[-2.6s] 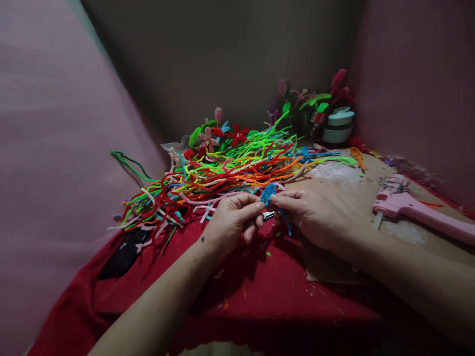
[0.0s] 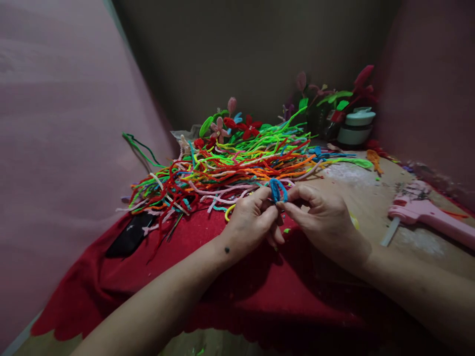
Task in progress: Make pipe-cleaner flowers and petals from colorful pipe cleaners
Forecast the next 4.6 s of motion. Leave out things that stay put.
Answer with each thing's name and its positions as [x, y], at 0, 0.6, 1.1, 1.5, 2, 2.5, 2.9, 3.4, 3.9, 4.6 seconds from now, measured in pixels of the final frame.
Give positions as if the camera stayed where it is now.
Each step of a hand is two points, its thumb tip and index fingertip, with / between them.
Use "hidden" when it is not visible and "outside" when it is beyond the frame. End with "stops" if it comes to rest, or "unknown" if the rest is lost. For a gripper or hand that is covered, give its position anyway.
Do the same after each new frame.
blue pipe-cleaner petal: [278, 192] [282, 197] [286, 200] [282, 203] [277, 202] [272, 196] [270, 198] [272, 197] [264, 197] [263, 210]
left hand: [284, 208]/[286, 204] [282, 214]/[288, 217] [275, 221]/[279, 228] [283, 204]/[280, 204] [279, 200]/[276, 196] [287, 198]/[279, 203] [284, 198]/[278, 208] [283, 203]/[276, 209] [269, 196]/[263, 202] [263, 200]/[260, 205]
right hand: [284, 202]/[284, 207] [281, 197]/[283, 202] [283, 194]/[290, 200] [278, 200]/[284, 207] [276, 206]/[274, 210] [279, 203]/[278, 208] [285, 206]/[281, 210] [276, 209]/[279, 209] [262, 207]/[265, 219] [260, 212]/[262, 217]

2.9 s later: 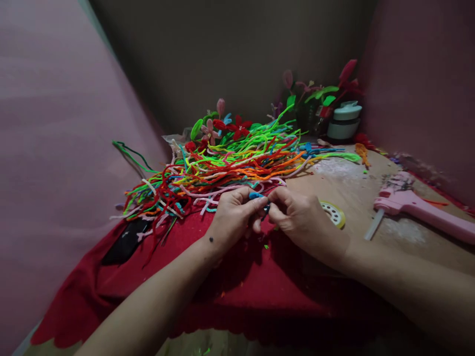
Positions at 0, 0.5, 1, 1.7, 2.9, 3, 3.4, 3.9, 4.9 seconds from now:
blue pipe-cleaner petal: [258, 198] [259, 197] [250, 198] [251, 210] [258, 195] [256, 196] [253, 200] [252, 199] [265, 181]
left hand: [270, 198]/[265, 207] [269, 202]/[263, 208] [255, 196]/[249, 202] [250, 200]/[248, 206] [261, 184]/[259, 191] [260, 185]/[260, 190] [255, 187]/[252, 192] [257, 185]/[253, 192] [259, 186]/[252, 197]
right hand: [273, 205]/[269, 209] [264, 209]/[266, 208] [248, 208]/[252, 219] [248, 212]/[251, 217] [251, 202]/[265, 210] [250, 202]/[264, 210] [247, 204]/[261, 215] [249, 202]/[260, 211] [256, 180]/[267, 193]

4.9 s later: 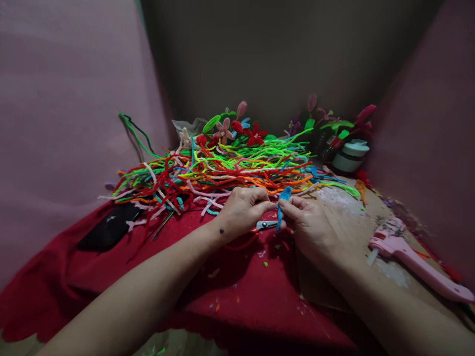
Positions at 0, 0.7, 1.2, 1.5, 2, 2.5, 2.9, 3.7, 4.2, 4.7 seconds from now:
blue pipe-cleaner petal: [283, 201] [285, 199] [293, 194] [292, 194] [283, 197] [283, 199] [281, 198] [276, 196] [271, 198] [272, 198]
left hand: [274, 203]/[265, 213] [288, 220]/[281, 226] [288, 214]/[285, 222] [285, 210]/[280, 218] [283, 205]/[278, 210] [281, 207]/[278, 213] [277, 202]/[274, 212] [277, 205]/[271, 213] [282, 213]/[277, 215] [281, 209]/[278, 215]
right hand: [276, 198]/[282, 212] [277, 203]/[277, 204] [284, 195]/[294, 203] [284, 198]/[294, 206] [284, 198]/[287, 205] [283, 201]/[287, 203] [280, 206]/[283, 207] [278, 203]/[277, 204] [280, 208]/[279, 206] [281, 206]/[280, 207]

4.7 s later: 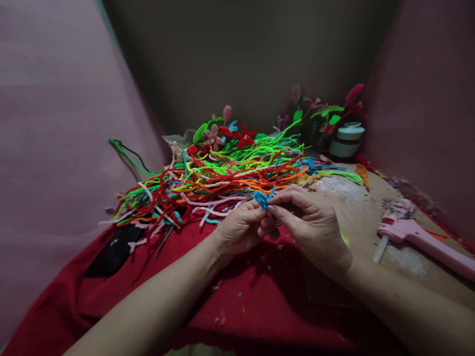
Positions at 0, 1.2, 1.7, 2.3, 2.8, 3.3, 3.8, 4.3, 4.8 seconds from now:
blue pipe-cleaner petal: [263, 200] [278, 194] [275, 194] [276, 195] [277, 197] [273, 196] [273, 200] stops
left hand: [273, 210]/[271, 216] [275, 202]/[277, 207] [271, 204]/[271, 210] [274, 207]/[272, 208] [273, 208]/[274, 215] stops
right hand: [272, 207]/[270, 208] [271, 201]/[275, 205] [271, 202]/[273, 201] [269, 200]/[271, 205] [269, 203]/[275, 208] [267, 201]/[271, 210] [274, 193]/[275, 201] [269, 205]/[269, 197] [271, 203]/[271, 203]

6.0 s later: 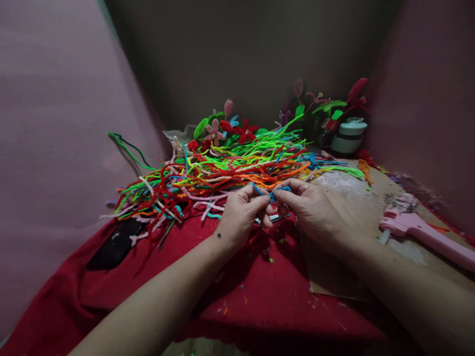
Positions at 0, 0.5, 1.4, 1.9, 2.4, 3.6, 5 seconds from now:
blue pipe-cleaner petal: [275, 195] [276, 191] [274, 196] [268, 197] [269, 205] [268, 193] [265, 194]
left hand: [275, 197]/[271, 197] [273, 196]/[271, 197] [267, 188]/[265, 184] [276, 200]/[278, 200] [271, 196]/[273, 200] [273, 199]/[272, 196] [272, 197]/[270, 196]
right hand: [275, 192]/[276, 196] [274, 191]/[275, 199] [269, 193]/[272, 206] [264, 209]/[274, 222] [266, 215]/[274, 226] [272, 202]/[280, 213] [271, 201]/[276, 215]

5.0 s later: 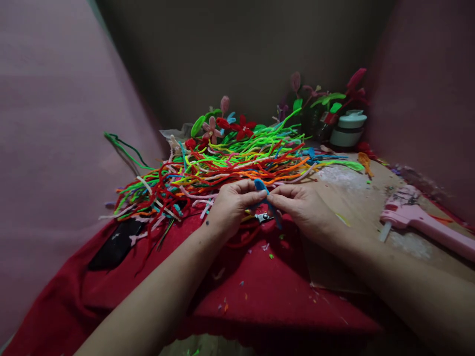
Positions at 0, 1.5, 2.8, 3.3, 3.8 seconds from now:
blue pipe-cleaner petal: [263, 190] [278, 186] [280, 187] [277, 187] [282, 190]
left hand: [270, 192]/[268, 192] [259, 176]/[262, 188] [272, 196]/[273, 193] [270, 192]/[270, 201] [269, 202]/[269, 209]
right hand: [269, 196]/[274, 211] [275, 191]/[282, 199] [273, 193]/[278, 201] [270, 193]/[275, 201] [275, 198]/[284, 208]

